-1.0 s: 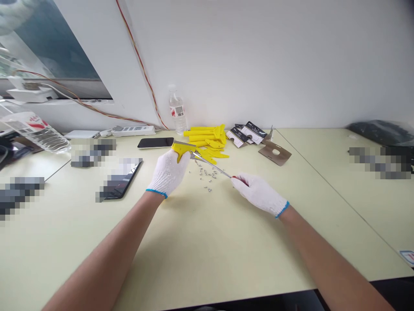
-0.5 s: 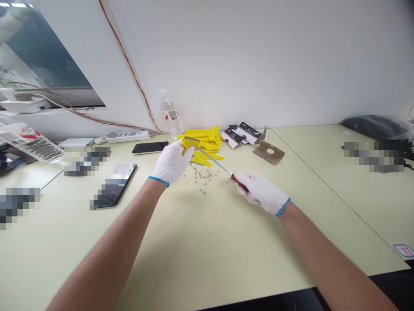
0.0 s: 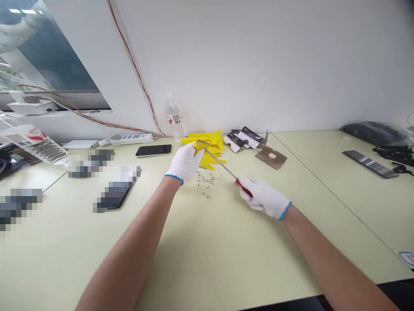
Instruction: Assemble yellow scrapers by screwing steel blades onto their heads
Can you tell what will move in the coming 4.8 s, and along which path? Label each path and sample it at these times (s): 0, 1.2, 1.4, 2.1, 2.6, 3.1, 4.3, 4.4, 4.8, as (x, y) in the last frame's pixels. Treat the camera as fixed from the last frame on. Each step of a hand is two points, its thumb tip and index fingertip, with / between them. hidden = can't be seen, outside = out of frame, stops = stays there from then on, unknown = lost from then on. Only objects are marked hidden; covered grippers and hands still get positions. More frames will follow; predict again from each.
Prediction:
left hand: (202, 151)/(201, 154) (197, 156)/(197, 161) (199, 155)/(196, 161) (196, 156)/(193, 162) (196, 156)/(192, 162) (195, 156)/(190, 162) (197, 157)/(194, 162) stops
right hand: (237, 178)/(241, 191) (237, 180)/(246, 187) (239, 177)/(245, 195) (234, 188)/(242, 191) (234, 186)/(243, 190) (235, 184)/(244, 189) (238, 179)/(250, 192) (236, 184)/(247, 193) (235, 181)/(248, 191)

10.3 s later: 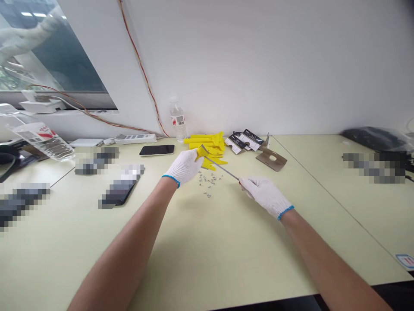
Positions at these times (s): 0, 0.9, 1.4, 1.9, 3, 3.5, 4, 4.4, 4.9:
yellow scraper with steel blade: (202, 152) (193, 146) (176, 160) (175, 154) (183, 144) (209, 156) (215, 159) (206, 164) (215, 166)
red-handled screwdriver: (236, 178) (245, 173) (262, 170) stops
left hand: (201, 159)/(198, 163) (199, 152)/(192, 159) (189, 137)/(190, 149) (172, 125)/(187, 139) (192, 147)/(187, 146) (212, 164)/(206, 170) (220, 168)/(214, 174) (214, 159)/(212, 167) unknown
right hand: (239, 179)/(249, 193) (247, 172)/(252, 186) (268, 175)/(269, 174) (225, 184)/(224, 185) (210, 191)/(212, 193) (218, 171)/(222, 164) unknown

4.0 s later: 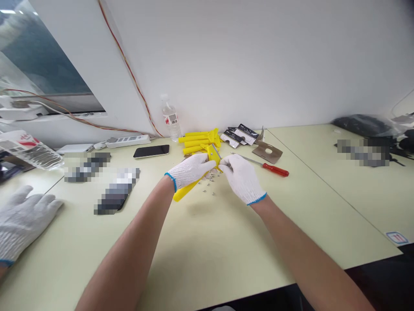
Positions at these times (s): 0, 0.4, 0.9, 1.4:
yellow scraper with steel blade: (212, 156) (203, 162) (212, 163) (215, 166)
left hand: (217, 164)/(212, 172) (210, 156)/(209, 164) unknown

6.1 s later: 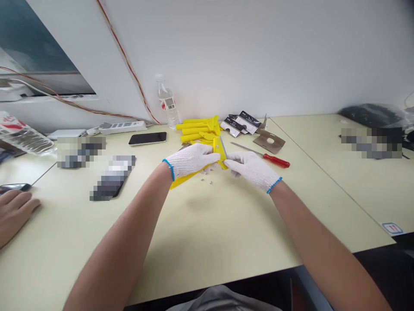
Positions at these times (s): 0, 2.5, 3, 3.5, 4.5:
yellow scraper with steel blade: (217, 153) (197, 132) hidden hidden (228, 149)
right hand: (225, 162)/(226, 168) (219, 180)/(220, 182) (218, 180)/(219, 181) (220, 167)/(220, 169) (233, 151)/(234, 158)

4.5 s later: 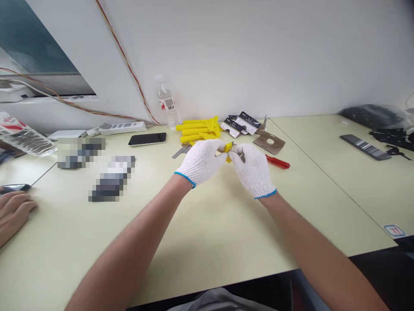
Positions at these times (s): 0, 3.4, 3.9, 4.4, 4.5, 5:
yellow scraper with steel blade: (228, 150) (193, 134) stops
red-handled screwdriver: (272, 160) hidden (234, 159) (234, 159) (229, 163) (227, 162)
left hand: (227, 156)/(227, 158) (193, 141)/(195, 138) stops

